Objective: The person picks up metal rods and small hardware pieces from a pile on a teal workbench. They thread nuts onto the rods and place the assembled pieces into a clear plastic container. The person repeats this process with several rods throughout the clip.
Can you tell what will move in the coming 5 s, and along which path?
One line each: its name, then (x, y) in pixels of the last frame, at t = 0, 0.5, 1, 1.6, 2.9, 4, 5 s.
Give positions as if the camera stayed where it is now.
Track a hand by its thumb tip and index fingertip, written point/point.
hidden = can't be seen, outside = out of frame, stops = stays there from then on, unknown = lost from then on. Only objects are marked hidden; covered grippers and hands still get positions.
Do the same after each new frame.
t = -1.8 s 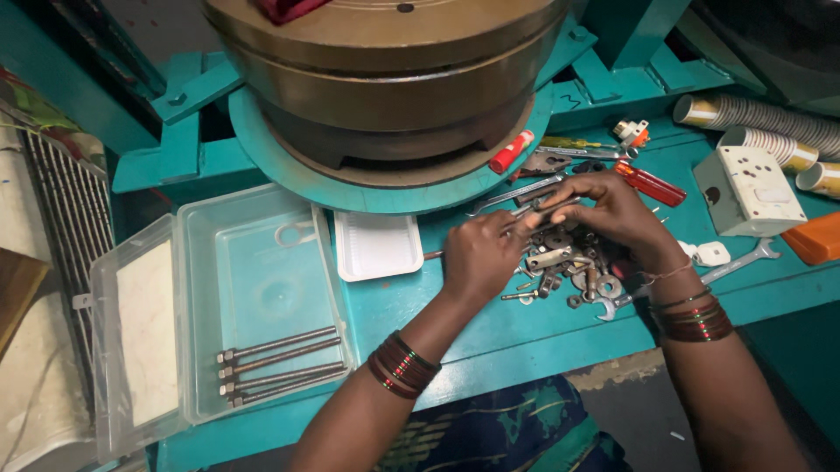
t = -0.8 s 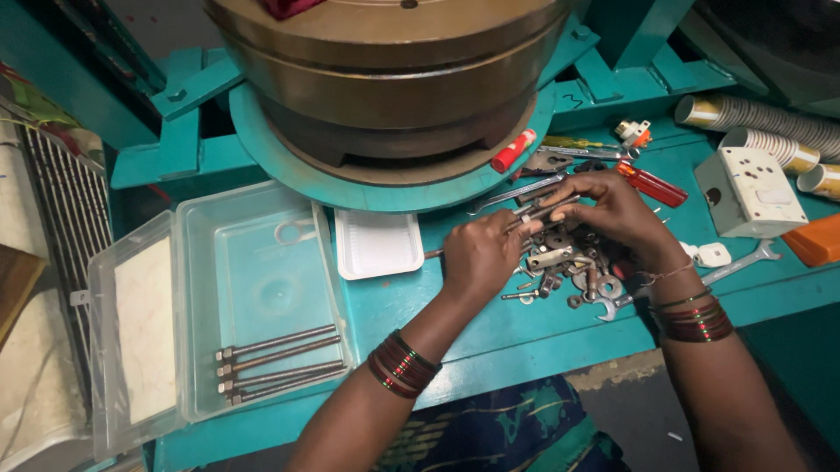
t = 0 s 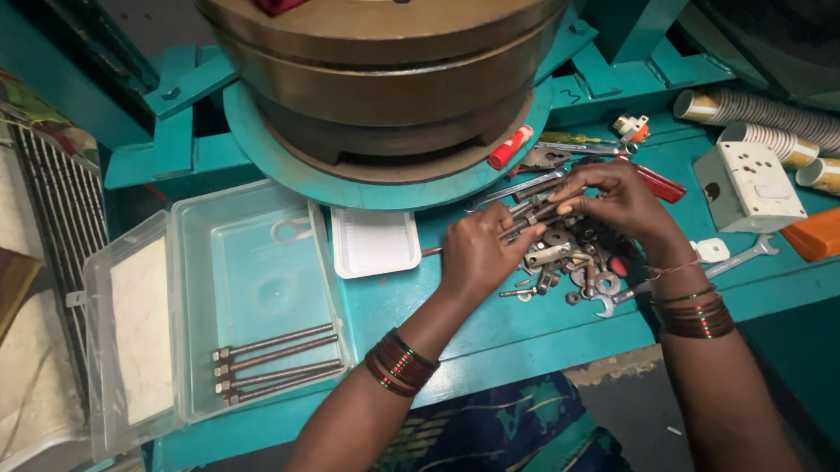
long threaded metal rod with nut: (517, 226) (518, 223) (515, 222) (517, 217) (511, 219) (512, 202) (513, 208)
left hand: (540, 228)/(506, 229) (540, 228)/(511, 233) (530, 221)/(511, 231) (524, 211)/(506, 226) (532, 228)/(502, 222) (513, 209)/(498, 213) (517, 214)/(501, 224)
right hand: (564, 208)/(556, 203) (564, 207)/(558, 200) (567, 203)/(560, 196) (567, 202)/(562, 193) (542, 201)/(539, 188) (549, 186)/(541, 174) (554, 188)/(551, 174)

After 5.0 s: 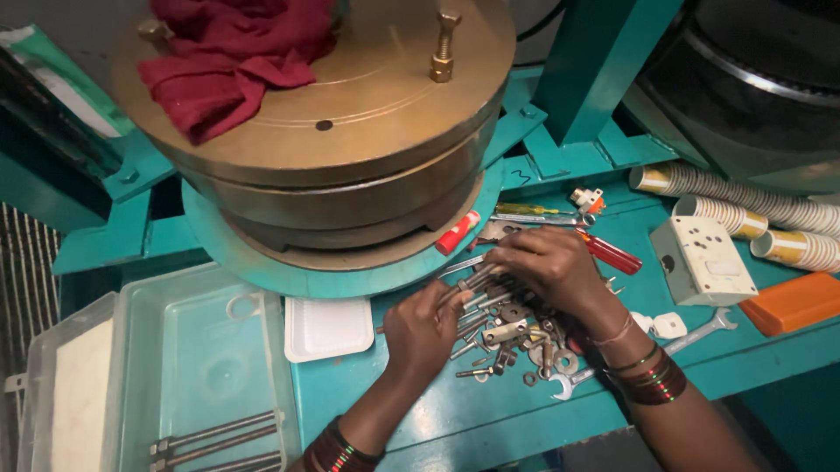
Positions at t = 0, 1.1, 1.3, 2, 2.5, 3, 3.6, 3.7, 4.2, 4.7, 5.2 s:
left hand: (464, 295)/(450, 303) (462, 288)/(457, 309) (478, 302)/(455, 318) (467, 295)/(453, 317) (479, 305)/(454, 323) (480, 305)/(450, 322) (458, 286)/(450, 308) (467, 294)/(446, 315) (471, 297)/(449, 314) stops
right hand: (498, 271)/(494, 258) (506, 269)/(504, 260) (505, 274)/(502, 262) (504, 271)/(503, 261) (506, 272)/(504, 260) (508, 269)/(507, 257) (509, 269)/(508, 256) (509, 262)/(510, 253) (512, 259)/(512, 250) stops

